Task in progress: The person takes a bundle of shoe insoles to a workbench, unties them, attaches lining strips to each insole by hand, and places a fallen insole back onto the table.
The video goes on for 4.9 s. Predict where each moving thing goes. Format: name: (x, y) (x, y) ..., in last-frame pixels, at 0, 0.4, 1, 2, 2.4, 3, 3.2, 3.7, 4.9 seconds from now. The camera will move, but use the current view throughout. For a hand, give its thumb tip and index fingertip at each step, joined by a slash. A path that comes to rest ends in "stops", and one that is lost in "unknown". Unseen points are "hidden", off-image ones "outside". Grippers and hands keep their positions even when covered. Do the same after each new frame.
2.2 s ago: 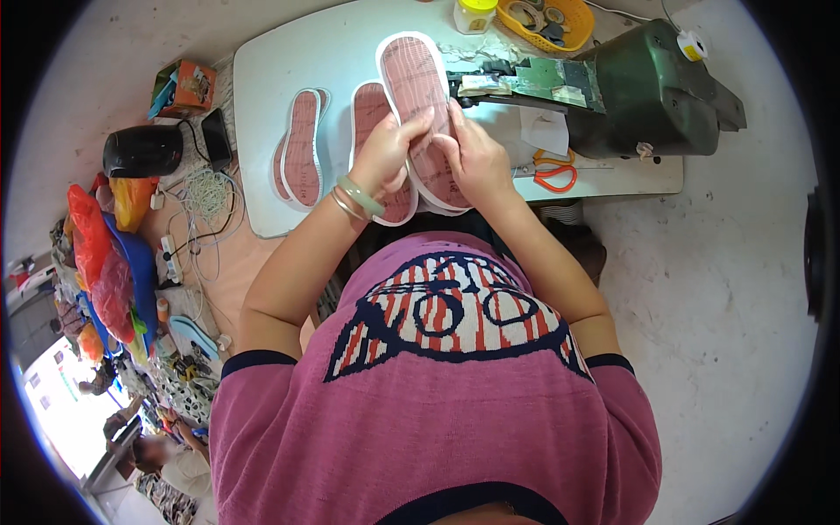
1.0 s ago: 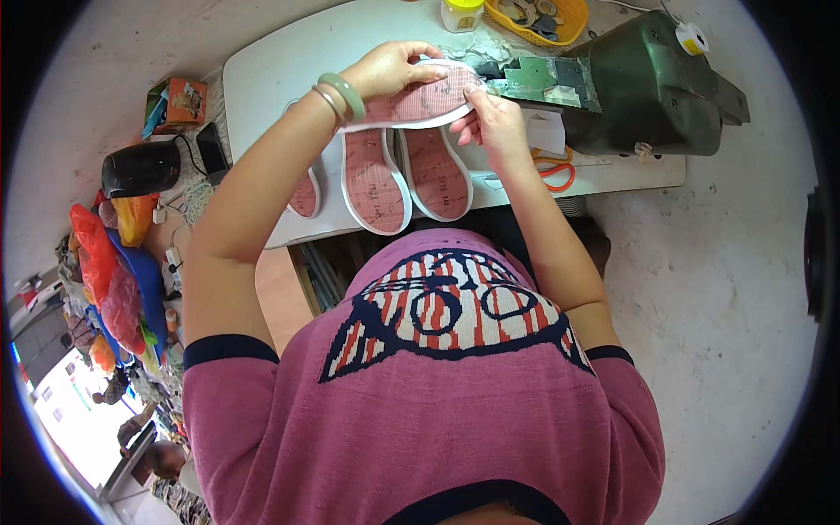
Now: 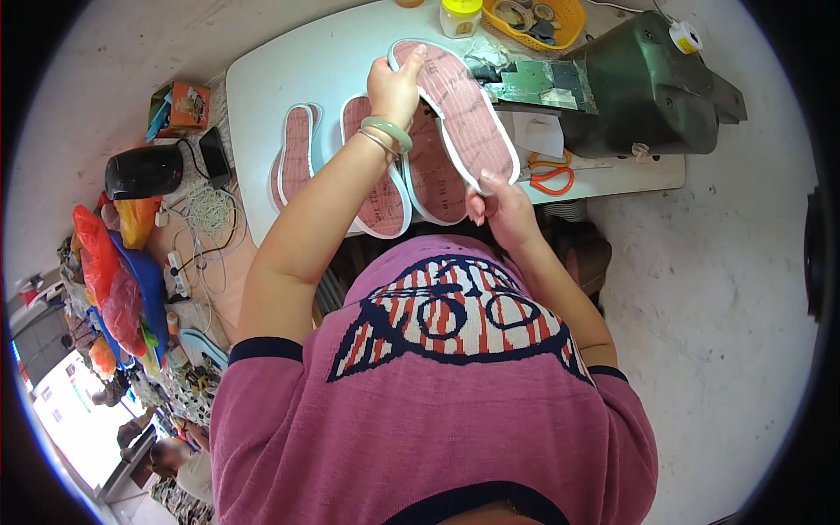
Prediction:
pink insole with white edging: (459, 113) (431, 72) (408, 141) (423, 106) (323, 224) (309, 173) (299, 168) stops
pink insole with white edging: (432, 168) (432, 168) (432, 168) (432, 168) (432, 168) (432, 168) (410, 164) (370, 169) (401, 83)
left hand: (425, 50)/(408, 60) (460, 62)/(453, 26) (449, 79)/(442, 66) (436, 49)/(441, 51) (393, 118)/(397, 98) (325, 114)/(301, 99) (389, 144)/(381, 136) (418, 155)/(428, 148) (447, 72)/(449, 63)
right hand: (485, 178)/(469, 193) (464, 110)/(449, 128) (475, 114)/(459, 123) (441, 161)/(430, 156) (453, 84)/(424, 82) (431, 196)/(427, 160) (434, 196)/(433, 154) (424, 166)/(421, 141) (460, 100)/(442, 120)

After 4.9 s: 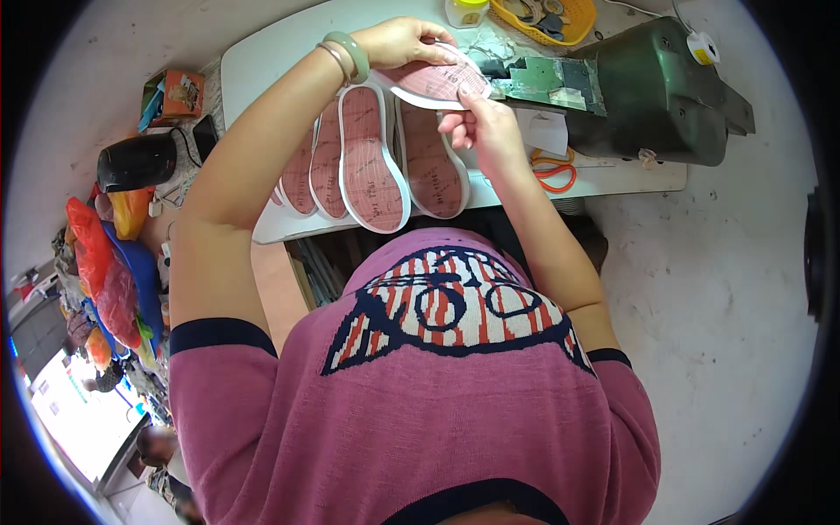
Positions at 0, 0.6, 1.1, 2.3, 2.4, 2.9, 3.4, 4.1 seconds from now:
pink insole with white edging: (417, 76) (463, 139) (476, 112) (431, 138) (450, 146) (479, 117) (343, 112) (278, 148)
pink insole with white edging: (430, 163) (430, 163) (430, 163) (430, 163) (430, 163) (430, 163) (430, 163) (410, 147)
left hand: (453, 63)/(455, 55) (458, 81)/(445, 65) (438, 45)/(413, 49) (461, 73)/(455, 58) (463, 76)/(453, 59) (461, 49)/(433, 29) (365, 46)/(354, 35) (413, 158)/(426, 148)
right hand: (466, 92)/(447, 112) (448, 173)/(439, 171) (487, 177)/(471, 190) (486, 100)/(469, 112) (483, 125)/(465, 133) (499, 138)/(485, 130) (433, 167)/(437, 140) (423, 166)/(412, 147)

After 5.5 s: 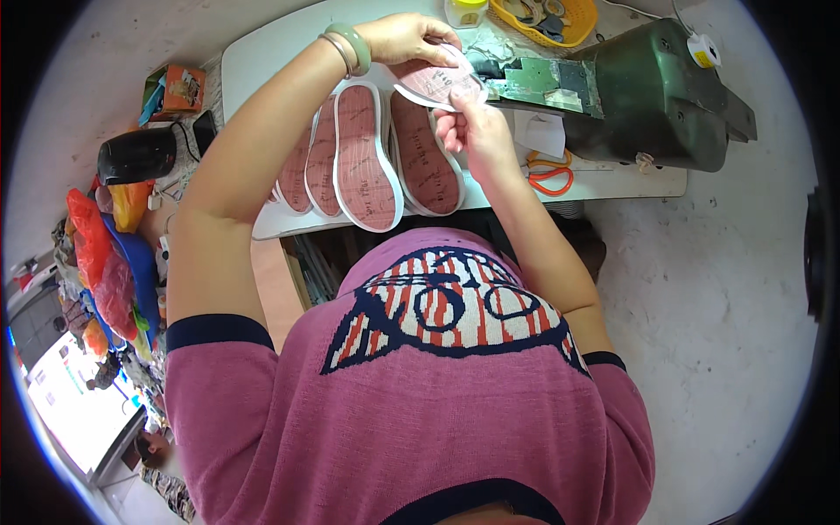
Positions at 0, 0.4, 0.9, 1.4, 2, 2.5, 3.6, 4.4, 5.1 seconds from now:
pink insole with white edging: (423, 74) (404, 94) (455, 134) (468, 104) (435, 65) (410, 111) (441, 105) (255, 139) (273, 165)
pink insole with white edging: (424, 157) (424, 157) (424, 157) (424, 157) (424, 157) (424, 157) (424, 157) (424, 157) (350, 183)
left hand: (453, 57)/(457, 45) (437, 69)/(443, 61) (450, 82)/(437, 54) (428, 43)/(422, 46) (455, 41)/(450, 34) (446, 71)/(444, 60) (428, 40)/(406, 31) (304, 106)/(261, 79) outside
right hand: (457, 94)/(437, 116) (471, 84)/(457, 102) (441, 194)/(421, 180) (494, 170)/(475, 182) (461, 91)/(440, 105) (474, 91)/(457, 103) (475, 130)/(459, 121) (413, 207)/(405, 169) (409, 194)/(412, 149)

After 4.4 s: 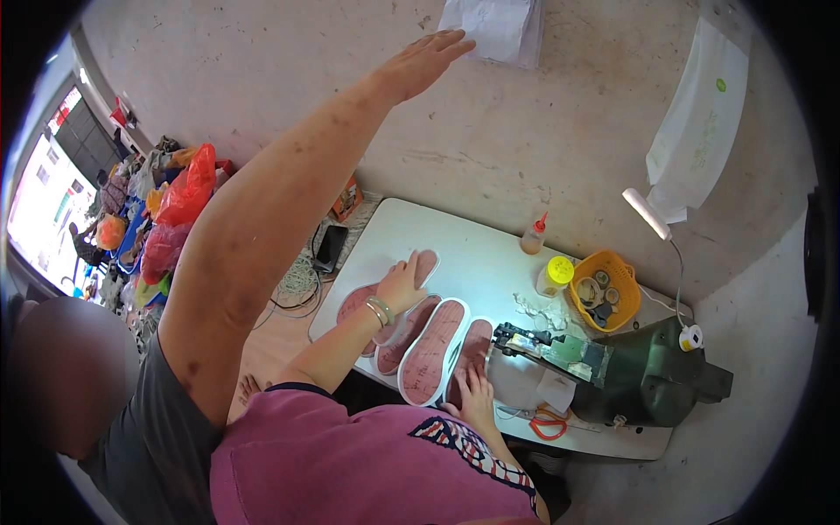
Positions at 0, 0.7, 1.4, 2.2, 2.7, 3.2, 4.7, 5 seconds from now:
pink insole with white edging: (400, 291) (421, 323) stops
pink insole with white edging: (471, 358) (469, 357) (496, 339) (514, 319) (486, 326) (501, 367) (492, 329) (490, 370)
left hand: (425, 292)/(413, 252) (446, 136)/(445, 129) (496, 327)/(501, 329) (524, 329)/(533, 315) (513, 325)/(516, 318) (520, 334)/(514, 312) (521, 326)/(523, 317) (519, 333)/(519, 313)
right hand: (446, 404)/(459, 375) (458, 391)/(478, 364) (497, 363)/(512, 342) (510, 348)/(496, 356) (525, 339)/(511, 351) (466, 405)/(458, 397) (531, 344)/(515, 350) (489, 382)/(483, 376)

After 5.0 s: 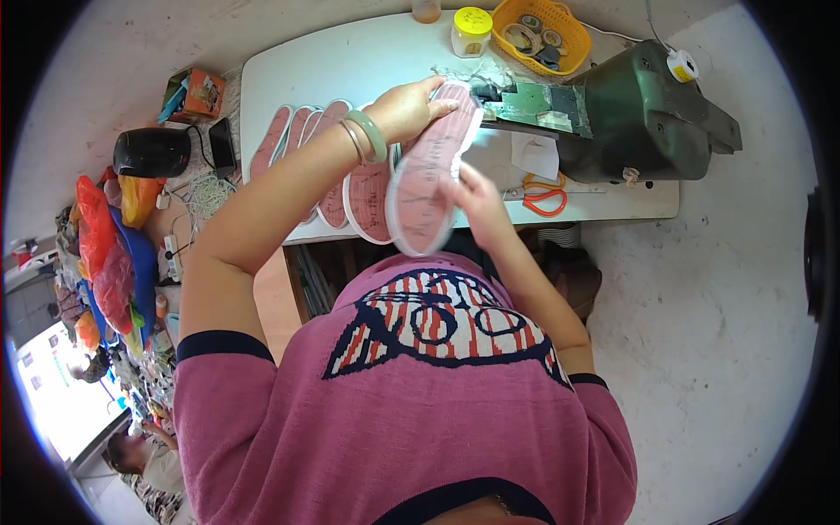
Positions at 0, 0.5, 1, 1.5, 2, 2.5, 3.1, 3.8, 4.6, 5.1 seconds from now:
pink insole with white edging: (434, 165) (464, 131) (324, 148) (369, 152) stops
pink insole with white edging: (423, 176) (423, 176) (423, 176) (380, 170) (405, 152) (466, 104) (431, 93) (452, 152) (435, 153) (445, 183)
left hand: (453, 104)/(442, 81) (457, 72)/(430, 54) (352, 82)/(344, 73) (392, 165)/(397, 153) (413, 148)/(424, 140) (460, 87)/(459, 87) (464, 92)/(468, 79) (461, 107)/(448, 88) (449, 127)/(450, 114) (457, 149)/(462, 134)
right hand: (447, 178)/(437, 174) (488, 155)/(478, 142) (436, 183)/(440, 157) (411, 222)/(411, 175) (425, 163)/(433, 135) (506, 134)/(510, 121) (474, 113)/(456, 134) (450, 180)/(443, 186) (483, 144)/(474, 119) (483, 144)/(487, 120)

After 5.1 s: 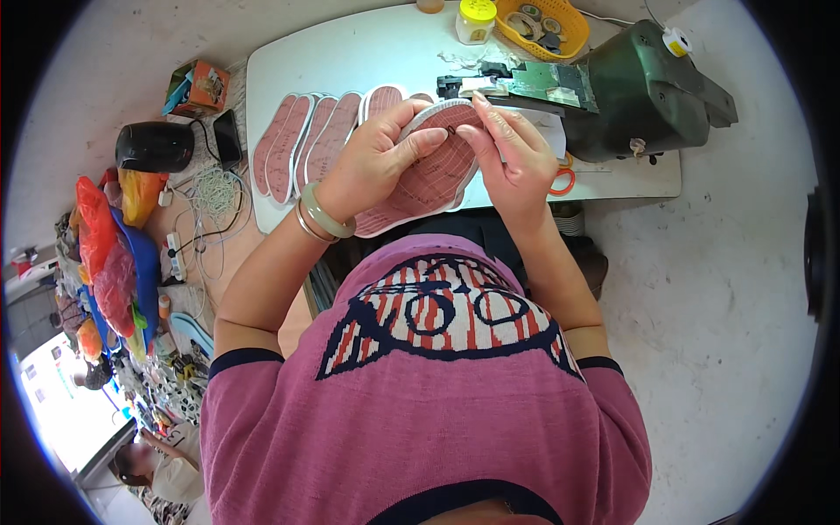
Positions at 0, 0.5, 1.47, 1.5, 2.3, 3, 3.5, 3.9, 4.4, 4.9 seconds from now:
pink insole with white edging: (417, 168) (422, 175) (408, 188) (409, 188) (417, 193) (419, 194) (422, 152) (417, 83) (410, 107) (452, 138)
left hand: (442, 134)/(450, 118) (431, 164)/(438, 147) (432, 161)/(435, 149) (432, 161)/(436, 149) (443, 161)/(439, 149) (443, 160)/(436, 148) (445, 123)/(441, 117) (455, 73)/(460, 65) (452, 76)/(453, 68) (464, 81)/(439, 70)
right hand: (472, 128)/(475, 101) (494, 136)/(457, 142) (486, 132)/(465, 139) (487, 131)/(465, 139) (489, 131)/(464, 141) (490, 121)/(469, 133) (469, 138)/(455, 151) (455, 96)/(435, 118) (468, 93)/(455, 115) (442, 184)/(426, 186)

